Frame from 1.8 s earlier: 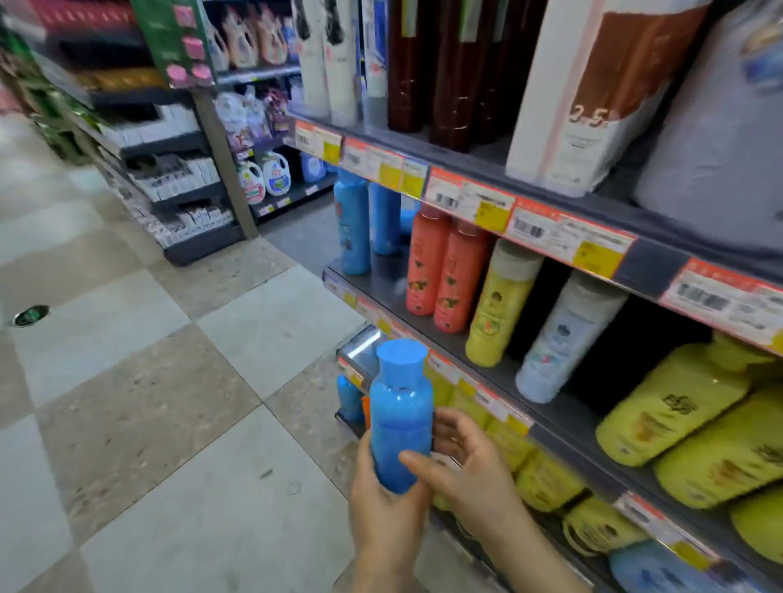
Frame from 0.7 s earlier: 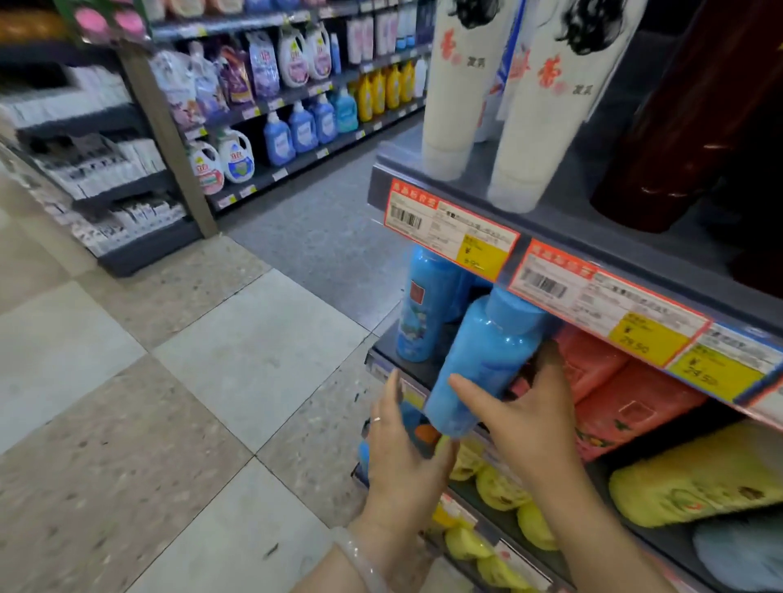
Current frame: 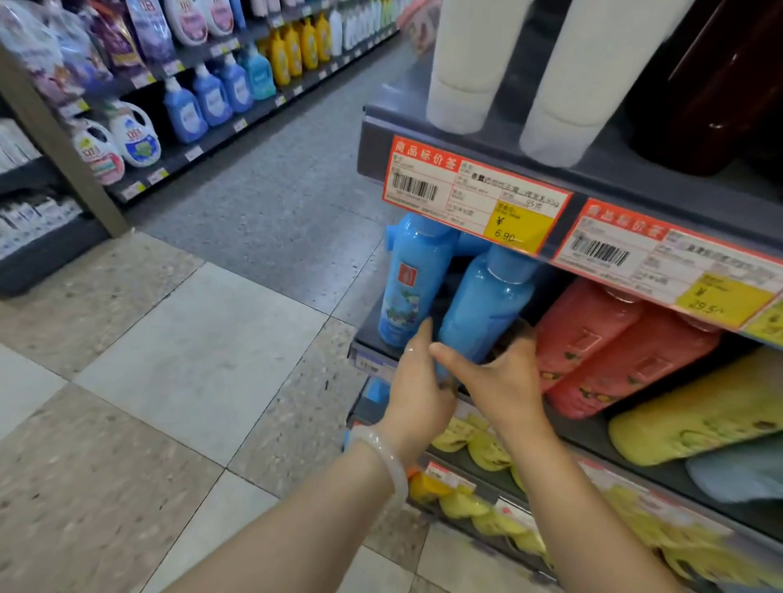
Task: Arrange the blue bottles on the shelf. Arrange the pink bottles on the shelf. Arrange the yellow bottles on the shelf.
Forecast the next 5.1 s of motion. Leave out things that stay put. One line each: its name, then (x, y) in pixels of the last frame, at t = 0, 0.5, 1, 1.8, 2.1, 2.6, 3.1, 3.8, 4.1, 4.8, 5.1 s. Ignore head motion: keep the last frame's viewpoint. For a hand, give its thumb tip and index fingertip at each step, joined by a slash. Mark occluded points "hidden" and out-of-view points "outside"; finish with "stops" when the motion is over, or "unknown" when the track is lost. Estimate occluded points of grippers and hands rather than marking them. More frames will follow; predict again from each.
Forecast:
pink shampoo bottle: (582, 333) (582, 333) (582, 333) (582, 333) (566, 331) (534, 332) (515, 360) (515, 360) (515, 360) hidden hidden
pink shampoo bottle: (634, 363) (634, 363) (634, 363) (634, 363) (626, 357) (610, 361) (571, 388) stops
left hand: (460, 371)/(443, 320) (461, 374)/(449, 327) (457, 366)/(445, 332) (541, 407)/(511, 365) (571, 388)/(547, 348) (550, 391)/(525, 346) (692, 493)/(653, 422) (739, 509)/(658, 462) outside outside outside
right hand: (429, 348)/(486, 310) (440, 343)/(489, 335) (453, 352)/(484, 336) (557, 399)/(616, 389) (566, 385)/(605, 370) (560, 395)/(599, 378) (733, 479)/outside (745, 509)/outside outside outside outside

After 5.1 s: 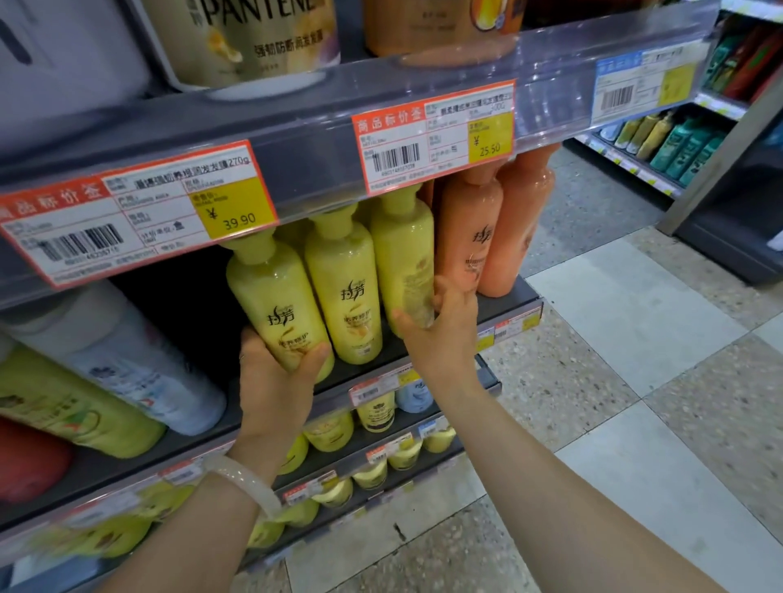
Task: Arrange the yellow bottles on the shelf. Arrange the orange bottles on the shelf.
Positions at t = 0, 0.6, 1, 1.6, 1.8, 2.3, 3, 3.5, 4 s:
yellow pump bottle: (405, 260) (406, 265) (409, 263) (414, 274) stops
orange pump bottle: (469, 235) (469, 235) (469, 235) (469, 235) (469, 235) (462, 241) (459, 246) (472, 266) (472, 266)
orange pump bottle: (516, 223) (516, 223) (516, 223) (516, 223) (516, 223) (507, 234) (510, 227) (507, 237) (507, 237)
left hand: (329, 342)/(288, 319) (331, 340)/(290, 320) (331, 343)/(289, 322) (330, 362)/(278, 336) (374, 388)/(325, 362) (485, 297)/(436, 271) (490, 279)/(436, 278) (533, 312)/(489, 305) (534, 209)/(492, 229)
right hand: (393, 312)/(426, 280) (392, 329)/(421, 284) (382, 323)/(418, 274) (428, 344)/(441, 305) (488, 334)/(519, 306) (486, 295)/(503, 244) (493, 292)/(503, 250) (529, 281)/(518, 251) (522, 198)/(504, 185)

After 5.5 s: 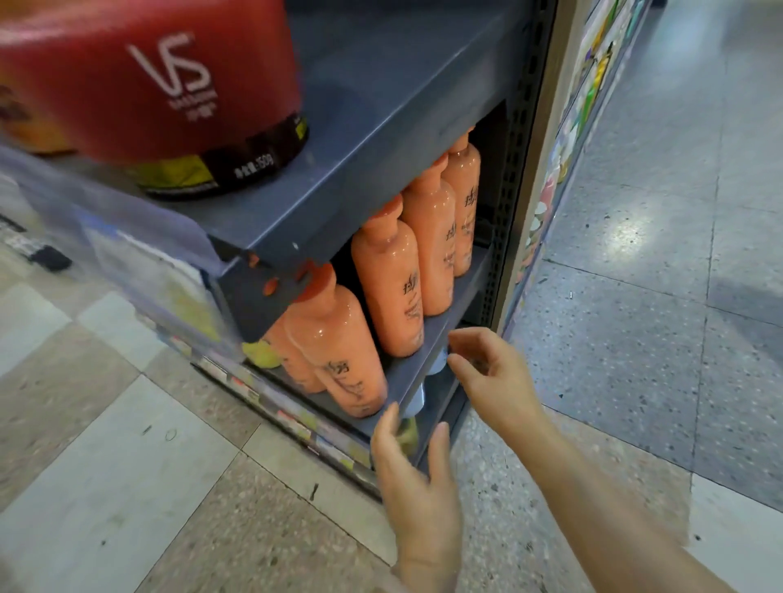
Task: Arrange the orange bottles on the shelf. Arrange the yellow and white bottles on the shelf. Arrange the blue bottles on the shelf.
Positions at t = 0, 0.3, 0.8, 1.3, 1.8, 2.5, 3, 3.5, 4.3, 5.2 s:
blue shampoo bottle: hidden hidden (11, 189) (11, 189) (11, 189) (11, 189) (11, 189) (11, 189) (54, 201) (77, 226)
pink shampoo bottle: outside outside outside outside outside outside outside (32, 203) (52, 209) hidden
yellow bottle with white cap: (72, 227) (72, 227) (72, 227) (72, 227) (72, 227) (98, 226) (122, 239) (122, 239) (122, 239) hidden
pale blue-white bottle with white cap: (126, 246) (126, 246) (126, 246) (126, 246) (126, 246) (178, 252) (181, 271) (181, 271) (181, 271) hidden
orange pump bottle: (335, 345) (335, 345) (369, 338) (347, 360) (347, 360) (347, 360) hidden hidden hidden hidden
left hand: (438, 421)/(393, 394) (365, 417)/(327, 386) (255, 464)/(235, 414) (60, 440)/(52, 405) (70, 316)/(58, 285) (127, 263)/(115, 242) (91, 272)/(90, 247) (54, 247)/(54, 227) (41, 215)/(35, 196) (46, 188)/(66, 170)
right hand: (448, 357)/(442, 336) (352, 410)/(377, 362) (341, 401)/(379, 356) (123, 432)/(159, 398) (90, 288)/(157, 249) (145, 276)/(182, 259) (71, 292)/(92, 274) (75, 239)/(106, 223) (26, 237)/(62, 221) (24, 189)/(40, 182)

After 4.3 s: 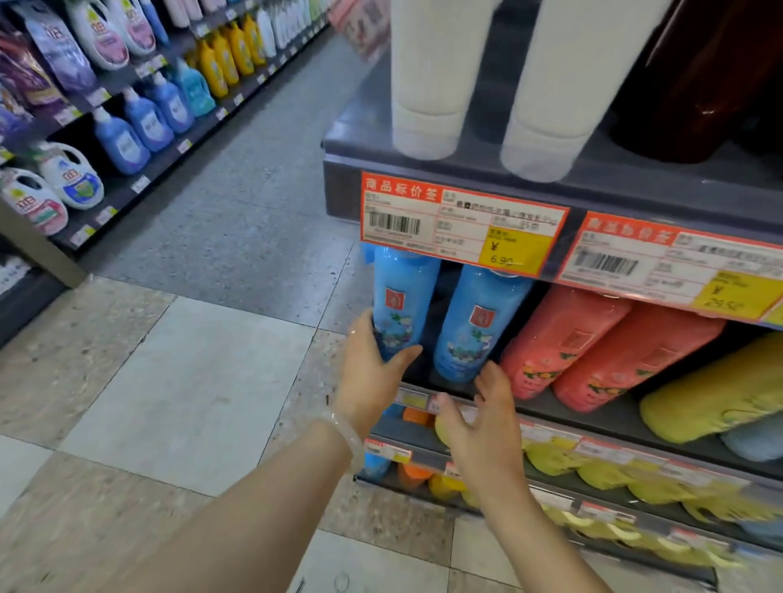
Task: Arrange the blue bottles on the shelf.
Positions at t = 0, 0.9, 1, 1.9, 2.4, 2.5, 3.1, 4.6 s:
blue shampoo bottle: (403, 300) (405, 292) (405, 292) (405, 292) (405, 292) (405, 292) (405, 292) (412, 280)
blue shampoo bottle: hidden (395, 235) (395, 235) (357, 155) (402, 157) (404, 158) (420, 195) (414, 186)
left hand: (419, 347)/(396, 316) (327, 288)/(324, 251) (337, 271)/(336, 235) (350, 165)/(371, 150) (401, 144)/(431, 111) (388, 165)/(419, 131) (399, 246)/(421, 213) (378, 343)/(413, 298)
right hand: (436, 393)/(473, 353) (319, 298)/(364, 285) (331, 278)/(386, 275) (346, 245)/(387, 267) (392, 193)/(434, 200) (391, 194)/(433, 200) (365, 249)/(398, 257) (376, 328)/(421, 345)

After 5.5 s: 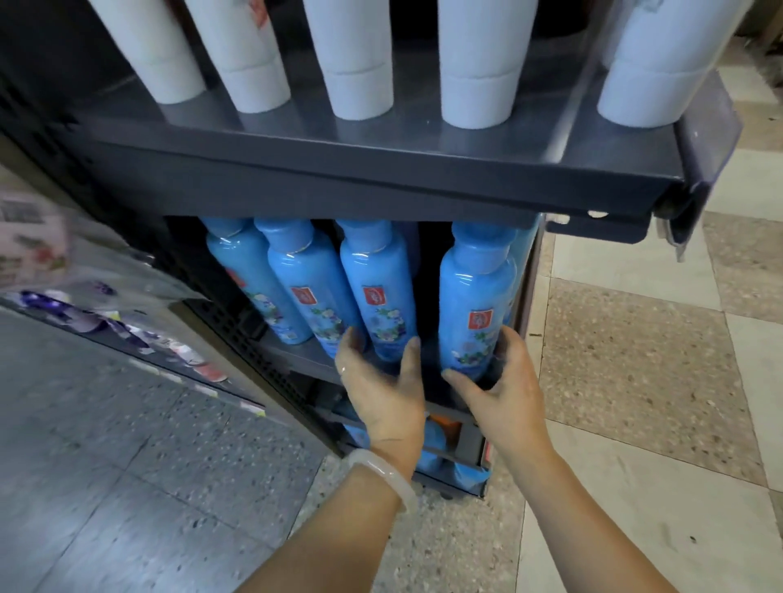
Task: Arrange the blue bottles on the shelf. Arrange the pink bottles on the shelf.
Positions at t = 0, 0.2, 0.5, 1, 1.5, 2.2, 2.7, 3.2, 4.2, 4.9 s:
blue shampoo bottle: (524, 251) (524, 251) (524, 251) (524, 251) (524, 251) (524, 251) (524, 251) (483, 273) (444, 343) (444, 343)
blue shampoo bottle: (379, 290) (376, 283) (395, 290) (393, 301) (393, 301) (393, 301) (393, 301) (393, 301) hidden hidden
pink shampoo bottle: hidden hidden hidden hidden hidden hidden (500, 232) (500, 232) (485, 240) (492, 237)
left hand: (416, 336)/(359, 327) (420, 313)/(360, 306) (432, 334)/(377, 315) (357, 336)/(314, 322) (354, 333)/(317, 317) (462, 390)/(447, 357) (561, 334)/(485, 309) (522, 305)/(471, 311) (510, 242)/(477, 259) (571, 175)/(537, 177)
right hand: (442, 373)/(481, 324) (437, 364)/(474, 320) (439, 367)/(476, 324) (439, 369)/(476, 326) (435, 364)/(474, 319) (459, 369)/(473, 340) (610, 387)/(610, 369) (649, 343)/(641, 331) (514, 230)/(502, 200) (555, 125)/(553, 108)

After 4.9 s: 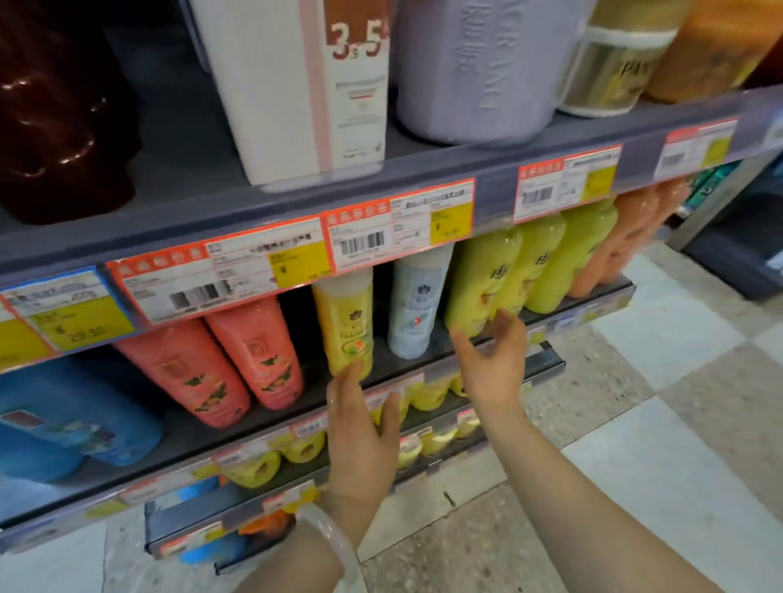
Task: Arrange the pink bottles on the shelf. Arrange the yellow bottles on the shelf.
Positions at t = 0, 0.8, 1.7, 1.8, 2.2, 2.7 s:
left hand: (391, 394)/(360, 362) (433, 381)/(401, 358) (433, 372)/(403, 351) (433, 373)/(403, 352) (437, 372)/(407, 350) (438, 373)/(415, 351)
right hand: (452, 326)/(492, 307) (445, 307)/(484, 293) (489, 301)/(519, 279) (500, 308)/(526, 282) (546, 283)/(579, 262) (552, 304)/(568, 291)

